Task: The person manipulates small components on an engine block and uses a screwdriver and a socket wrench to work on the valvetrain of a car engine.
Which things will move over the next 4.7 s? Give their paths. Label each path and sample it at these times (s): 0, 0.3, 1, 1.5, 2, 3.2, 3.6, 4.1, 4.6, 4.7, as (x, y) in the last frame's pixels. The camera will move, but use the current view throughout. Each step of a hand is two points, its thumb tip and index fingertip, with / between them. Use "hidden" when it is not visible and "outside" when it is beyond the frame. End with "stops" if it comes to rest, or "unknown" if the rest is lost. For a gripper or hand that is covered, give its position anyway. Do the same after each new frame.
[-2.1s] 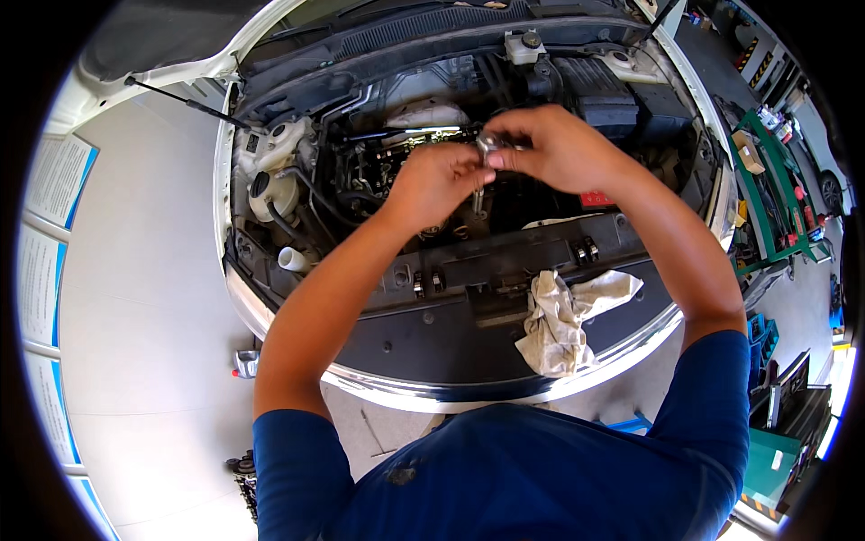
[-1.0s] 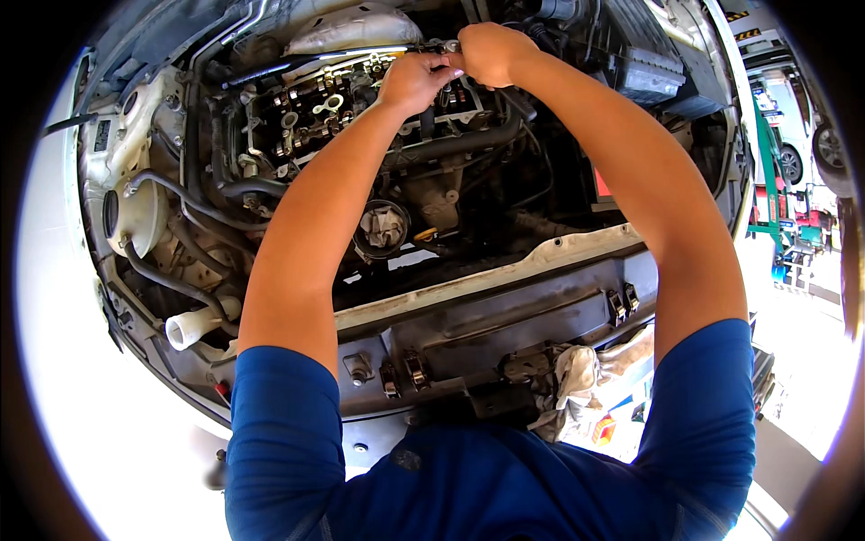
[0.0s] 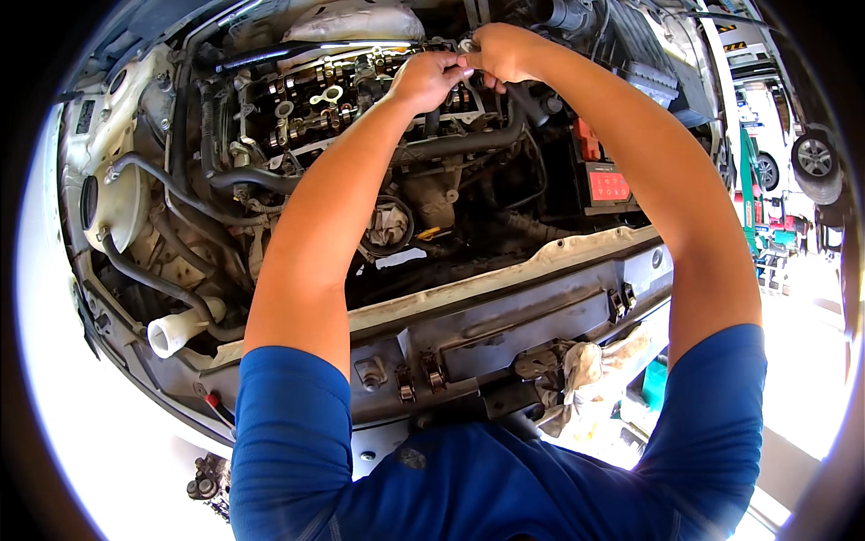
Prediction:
ratchet socket wrench with black grip and extension: (503, 81) (501, 86) (459, 33) (509, 72) (462, 77) (449, 61) (466, 32) (441, 59) (489, 28) (507, 48)
left hand: (465, 72)/(460, 67) (470, 72)/(464, 71) (476, 74)/(467, 77) (466, 71)/(466, 71) (464, 72)/(463, 75) (455, 53)/(457, 56) (466, 59)/(459, 62) (452, 51)/(454, 58) (461, 58)/(457, 62) (461, 57)/(457, 62)
right hand: (466, 62)/(470, 56) (469, 75)/(486, 74) (411, 11)/(418, 3) (541, 111)/(543, 91) (440, 137)/(444, 116) (438, 103)/(427, 85) outside (437, 102)/(427, 84) (518, 23)/(534, 26) (531, 64)/(547, 66)

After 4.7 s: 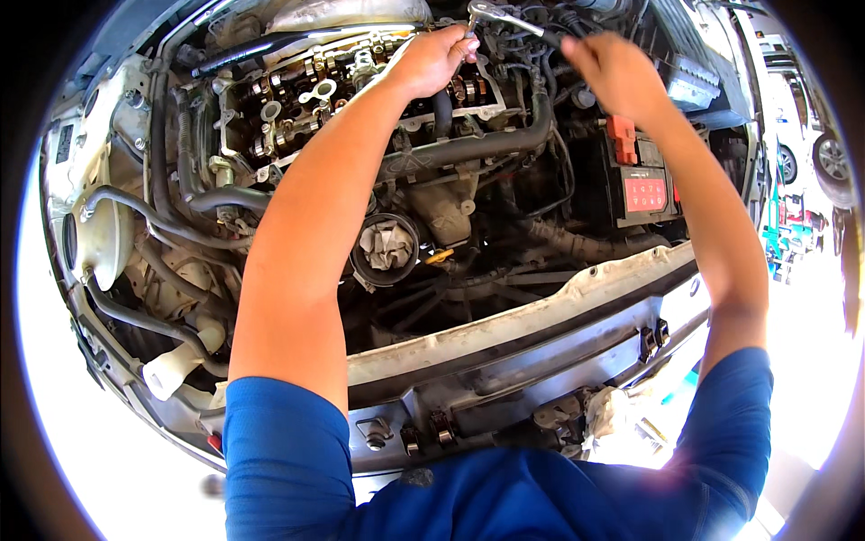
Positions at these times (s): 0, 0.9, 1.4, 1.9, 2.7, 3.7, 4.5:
ratchet socket wrench with black grip and extension: (532, 30) (500, 52) (488, 18) outside (551, 52) (547, 57) (486, 22)
left hand: (477, 41)/(472, 46) (479, 45)/(468, 46) (484, 49)/(475, 51) (480, 56)/(479, 59) (484, 68)/(483, 70) stops
right hand: (563, 51)/(582, 54) (532, 125)/(545, 112) outside outside (572, 81)/(571, 58) (592, 101)/(601, 92) outside

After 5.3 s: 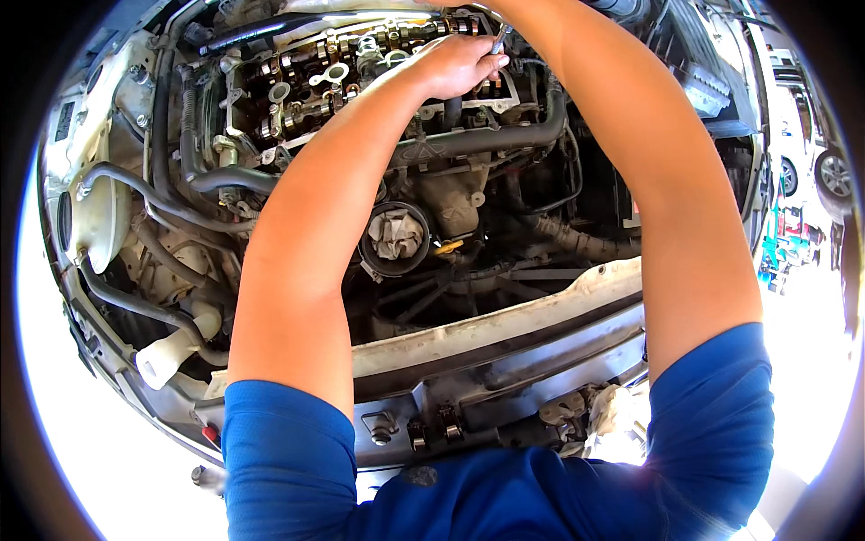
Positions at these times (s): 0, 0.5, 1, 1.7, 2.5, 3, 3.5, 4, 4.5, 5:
ratchet socket wrench with black grip and extension: (500, 37) (495, 17) (484, 32) (494, 17) (507, 53) (506, 15) (508, 43) (545, 51) (492, 7) (541, 26)
left hand: (505, 60)/(496, 63) (506, 18)/(496, 22) (480, 46)/(484, 40) (506, 21)/(497, 36) (489, 26)/(480, 39) (503, 35)/(492, 46) (487, 26)/(480, 40) (495, 44)/(489, 50) (504, 50)/(494, 60) (496, 54)/(490, 61)
right hand: outside outside outside outside (521, 119)/(544, 110) outside (524, 100)/(553, 115) (591, 92)/(596, 88) outside (567, 34)/(565, 17)

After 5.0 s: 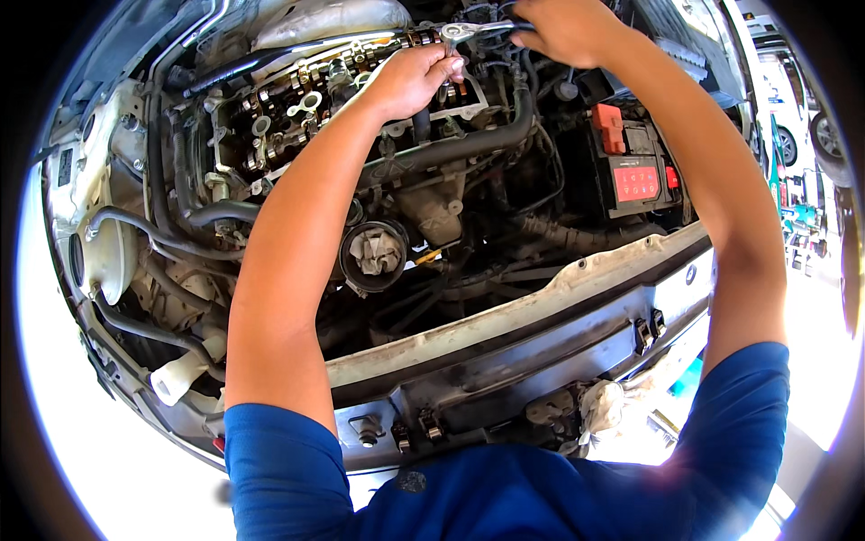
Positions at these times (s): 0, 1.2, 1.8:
ratchet socket wrench with black grip and extension: (500, 26) (509, 29) (369, 39)
left hand: (459, 61)/(456, 68) (462, 69)/(461, 67) (378, 69)/(373, 66)
right hand: (526, 30)/(523, 13) (538, 36)/(538, 25) (468, 8)/(458, 3)

